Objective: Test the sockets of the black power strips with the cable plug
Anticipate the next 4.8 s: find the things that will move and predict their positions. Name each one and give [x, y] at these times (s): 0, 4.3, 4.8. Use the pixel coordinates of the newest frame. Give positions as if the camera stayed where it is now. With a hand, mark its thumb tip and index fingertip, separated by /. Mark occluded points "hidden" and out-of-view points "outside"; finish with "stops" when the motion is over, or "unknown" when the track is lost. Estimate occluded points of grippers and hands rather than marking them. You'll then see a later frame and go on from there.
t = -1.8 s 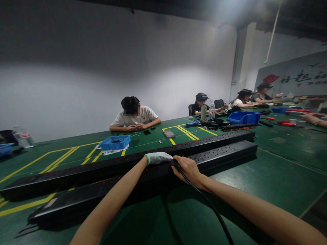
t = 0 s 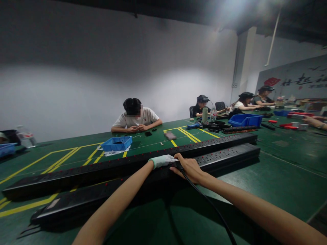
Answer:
black power plug with cable: [179, 165] [164, 171] [165, 171]
right hand: [173, 168]/[175, 160] [167, 177]/[163, 165] [166, 177]/[162, 165]

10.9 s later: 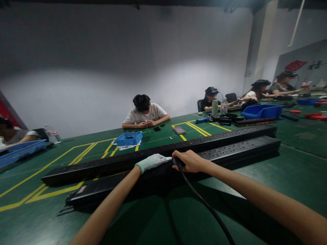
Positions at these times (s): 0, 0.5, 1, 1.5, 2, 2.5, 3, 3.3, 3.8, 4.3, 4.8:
black power plug with cable: [177, 162] [177, 161] [183, 142] [166, 157] [164, 165] [164, 168] stops
right hand: [175, 167]/[174, 158] [174, 166]/[174, 158] [181, 142]/[180, 142] [161, 161]/[163, 156] [160, 166]/[164, 162] [165, 172]/[161, 160] stops

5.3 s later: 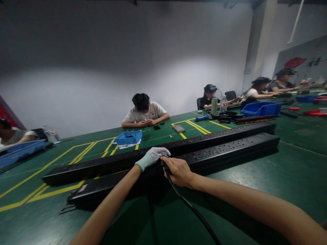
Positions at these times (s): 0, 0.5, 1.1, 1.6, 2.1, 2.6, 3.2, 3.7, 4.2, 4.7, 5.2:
left hand: [163, 158]/[170, 155] [163, 156]/[166, 156] [167, 156]/[164, 157] [167, 156]/[164, 158] [167, 157]/[164, 158] [167, 156]/[165, 158] [166, 155]/[169, 156] [167, 152]/[169, 156] stops

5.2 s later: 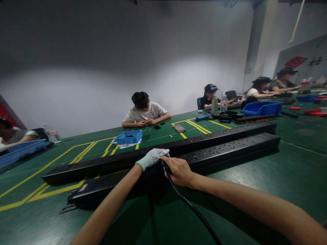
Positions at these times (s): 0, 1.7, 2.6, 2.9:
black power plug with cable: [166, 165] [150, 159] [151, 168] [150, 169]
left hand: [168, 151]/[169, 157] [154, 158]/[156, 156] stops
right hand: [166, 169]/[161, 158] [145, 165]/[149, 159] [152, 173]/[149, 161] [154, 174]/[149, 161]

